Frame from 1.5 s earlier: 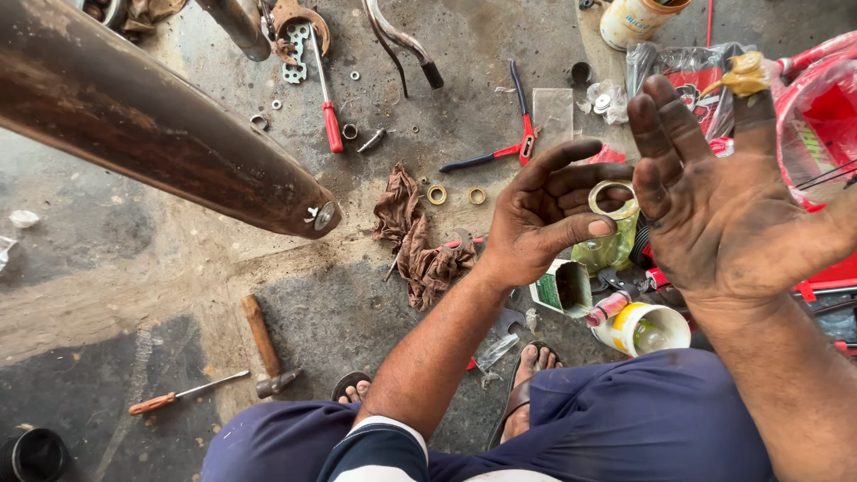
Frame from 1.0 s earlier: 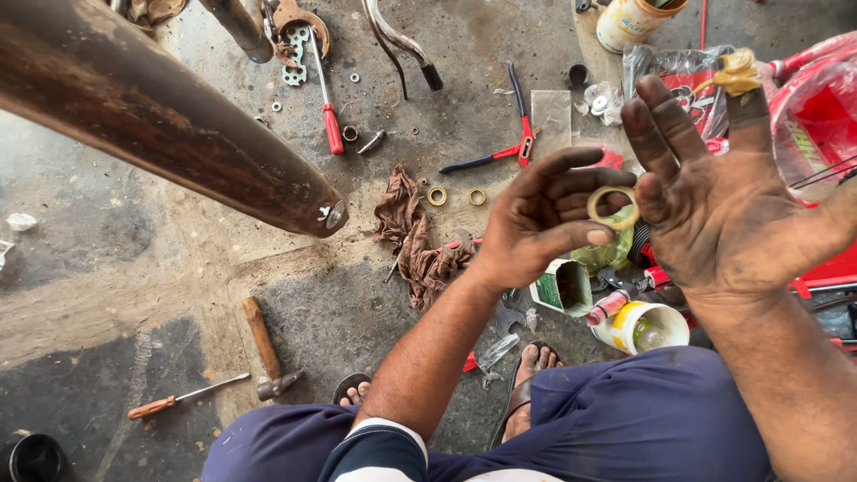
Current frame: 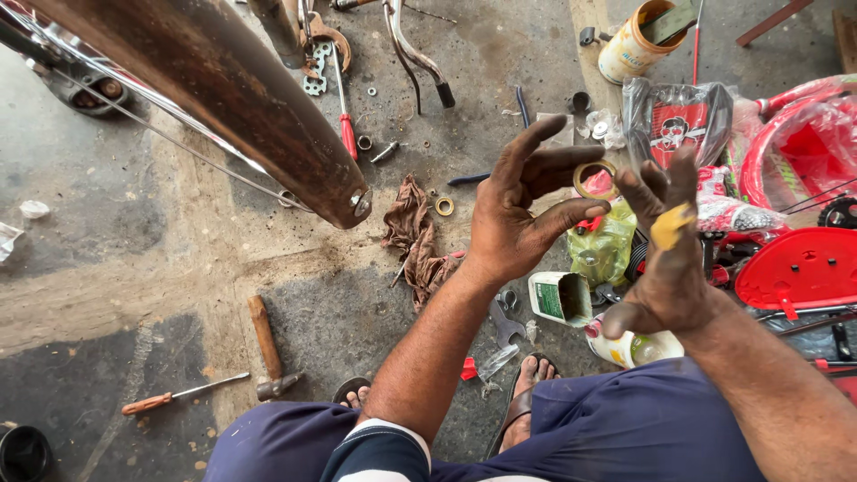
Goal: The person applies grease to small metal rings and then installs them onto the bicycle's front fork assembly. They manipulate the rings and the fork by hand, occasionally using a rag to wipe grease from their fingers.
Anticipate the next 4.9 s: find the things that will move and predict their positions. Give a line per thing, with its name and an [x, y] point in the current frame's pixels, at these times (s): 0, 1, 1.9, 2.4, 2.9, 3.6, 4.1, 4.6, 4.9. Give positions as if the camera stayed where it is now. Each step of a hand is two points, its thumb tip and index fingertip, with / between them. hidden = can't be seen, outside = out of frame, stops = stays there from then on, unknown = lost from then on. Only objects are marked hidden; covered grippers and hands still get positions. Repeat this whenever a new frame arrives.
brass ring: [596, 179] [505, 174] [459, 204] stops
brown rag: [415, 241] [415, 241] [443, 269] [447, 271] [435, 280] [437, 280] [430, 252] stops
left hand: [597, 213]/[555, 124] [516, 189]/[494, 141] [415, 188]/[398, 175] [430, 216]/[419, 189] [420, 243]/[423, 231] [435, 234]/[408, 223] [531, 271]/[524, 242] [490, 242]/[480, 209] [562, 298]/[554, 232]
right hand: [623, 335]/[727, 216] [604, 166]/[602, 125] [647, 103]/[621, 78] unknown

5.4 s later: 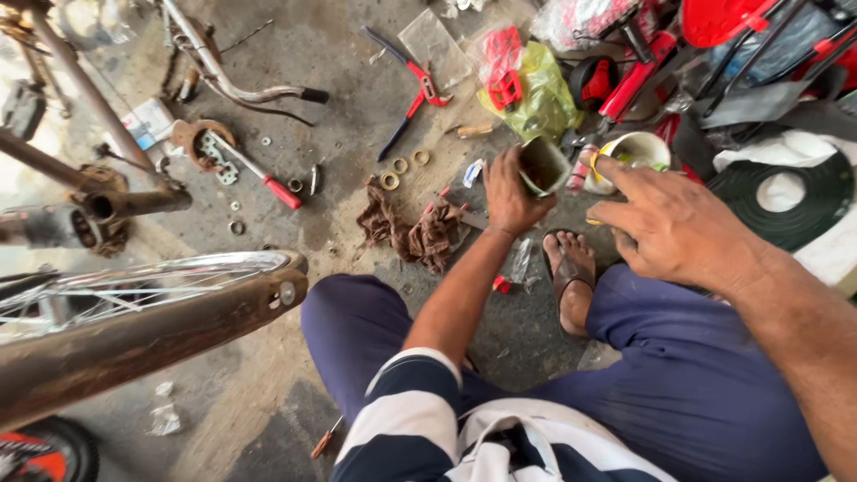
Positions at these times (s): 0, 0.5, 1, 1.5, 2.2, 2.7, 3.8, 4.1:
green and white plastic container: [541, 167] [519, 148] [514, 158] [536, 144] [523, 152] stops
bicycle front fork with wheel and mudguard: [141, 328] [141, 328] [141, 328] [141, 328] outside [6, 356] [22, 358] [15, 375]
left hand: [553, 193]/[517, 141] [558, 178]/[562, 106] [542, 190]/[541, 112] [540, 172]/[511, 124] [207, 343]/[144, 371] outside [46, 414]/outside [45, 426]/outside
right hand: [624, 234]/[598, 209] [603, 229]/[603, 223] [609, 248]/[569, 227] [605, 210]/[564, 142] [520, 130]/[491, 72] [489, 209]/[460, 162] outside outside

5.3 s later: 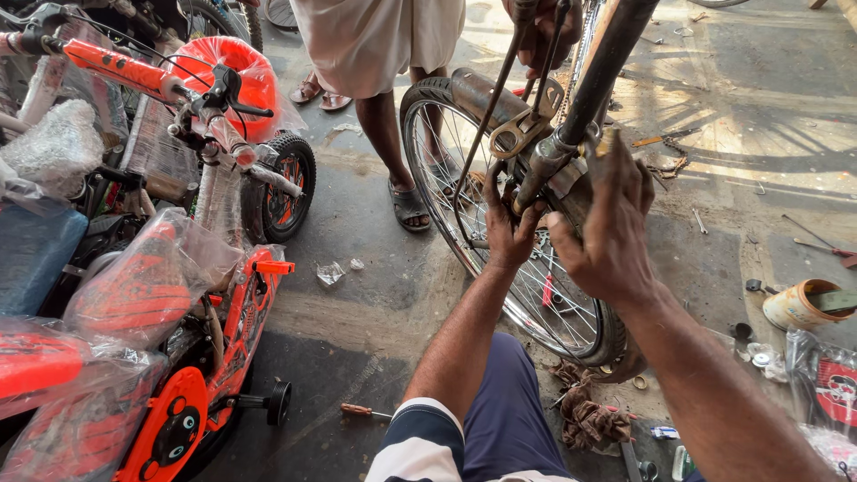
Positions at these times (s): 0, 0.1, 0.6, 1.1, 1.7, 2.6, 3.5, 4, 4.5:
bicycle front fork with wheel and mudguard: [536, 181] [535, 182] [539, 185] [533, 182] [535, 181] [539, 178] [541, 174] [535, 171] [503, 173]
left hand: [541, 199]/[492, 162] [540, 200]/[492, 162] [545, 202]/[496, 164] [539, 200]/[489, 162] [541, 198]/[493, 161] [540, 198]/[493, 162] [541, 200]/[495, 159] [535, 195]/[488, 157] [498, 194]/[477, 166]
right hand: [561, 215]/[628, 133] [569, 214]/[634, 132] [579, 200]/[586, 127] [589, 203]/[603, 124] [567, 204]/[645, 121] [550, 219]/[598, 139] [582, 192]/[598, 101] [588, 200]/[637, 124] [533, 199]/[549, 150]

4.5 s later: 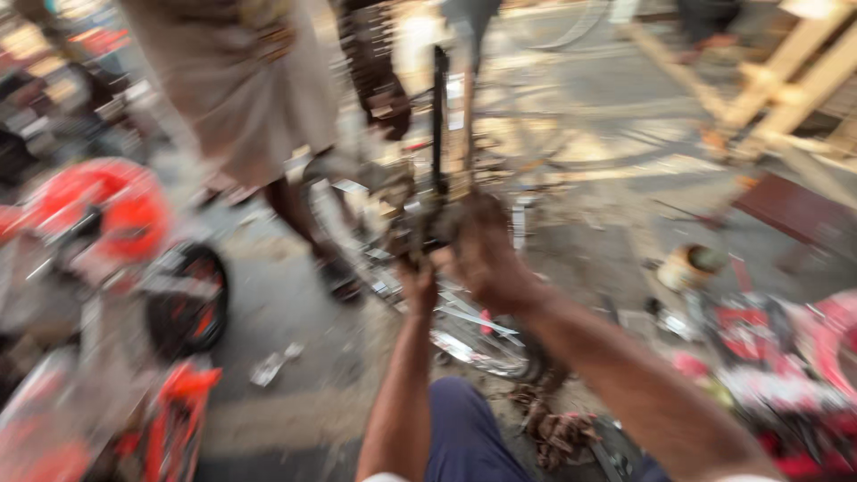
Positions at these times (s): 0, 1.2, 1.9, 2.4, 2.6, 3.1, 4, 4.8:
bicycle front fork with wheel and mudguard: [426, 228] [422, 241] [412, 238] [380, 269] [387, 262] [424, 297] [429, 291] [407, 310]
left hand: [425, 249]/[398, 228] [431, 256]/[389, 231] [420, 262]/[377, 241] [382, 295]/[362, 277] [378, 286]/[356, 270] [417, 320]/[391, 297] [420, 313]/[395, 296] [401, 332]/[379, 308]
right hand: [447, 250]/[447, 204] [439, 287]/[440, 219] [574, 324]/[609, 274] [552, 391]/[553, 321] [529, 356]/[524, 296] [465, 260]/[423, 236] [476, 262]/[431, 234] [408, 303]/[400, 218]

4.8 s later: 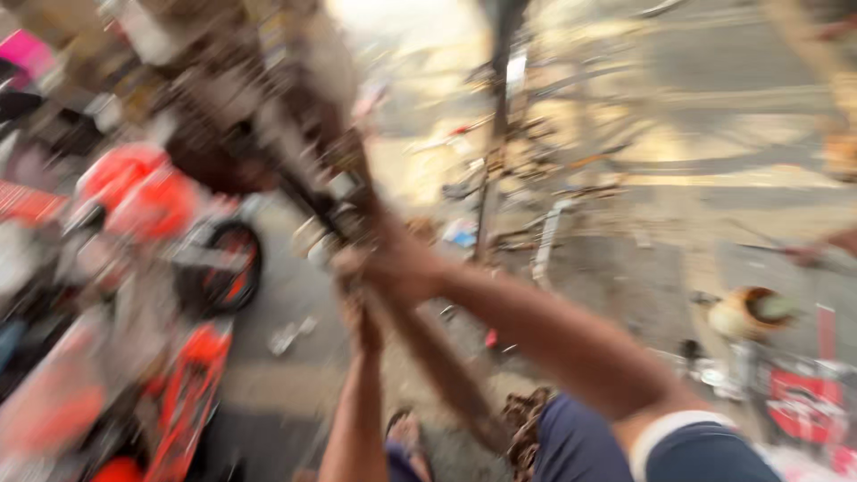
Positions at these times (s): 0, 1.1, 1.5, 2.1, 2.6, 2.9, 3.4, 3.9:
bicycle front fork with wheel and mudguard: [375, 274] [405, 252] [404, 251] [393, 239] [422, 243] [424, 265] [416, 274] [430, 264]
left hand: [362, 293]/[351, 268] [390, 273]/[372, 254] [389, 271]/[371, 253] [380, 260]/[367, 245] [420, 269]/[393, 242] [428, 277]/[395, 249] stops
right hand: [340, 267]/[355, 187] [416, 267]/[412, 162] [401, 285]/[444, 188] [443, 307]/[478, 204] [432, 301]/[392, 249] [392, 293]/[313, 258] [347, 327]/[311, 261] [388, 291]/[360, 232]

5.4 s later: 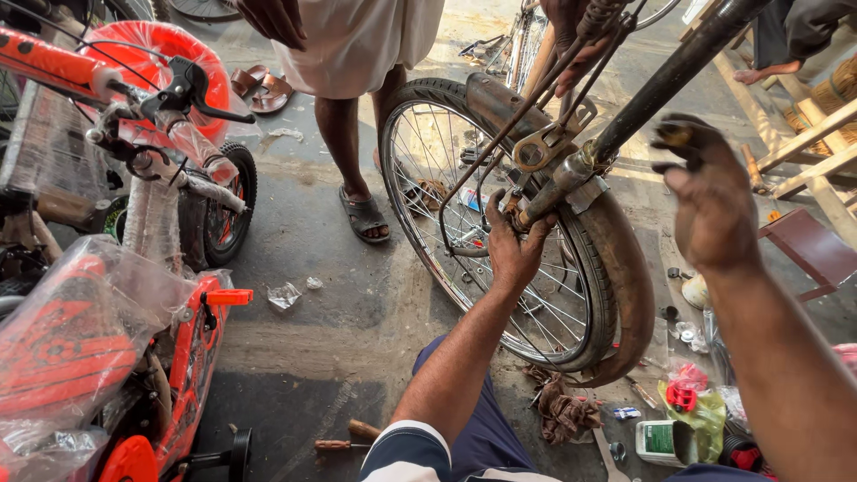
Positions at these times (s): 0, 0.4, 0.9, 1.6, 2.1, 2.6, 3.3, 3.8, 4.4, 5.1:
bicycle front fork with wheel and mudguard: [549, 197] [551, 198] [551, 200] [547, 193] [556, 192] [541, 185] [533, 199] [521, 195] [547, 191] [543, 192]
left hand: [552, 218]/[502, 193] [554, 216]/[504, 190] [555, 217]/[503, 190] [551, 214]/[502, 189] [555, 213]/[505, 186] [539, 206]/[492, 180] [547, 211]/[490, 179] [536, 208]/[489, 178] [550, 210]/[501, 185] [548, 210]/[498, 185]
right hand: [678, 175]/[670, 136] [721, 95]/[603, 120] [735, 118]/[636, 111] [722, 93]/[608, 112] [753, 136]/[680, 97] [568, 200]/[631, 139] [545, 240]/[516, 153] [530, 225]/[503, 188] [737, 164]/[733, 98] [636, 234]/[700, 168]

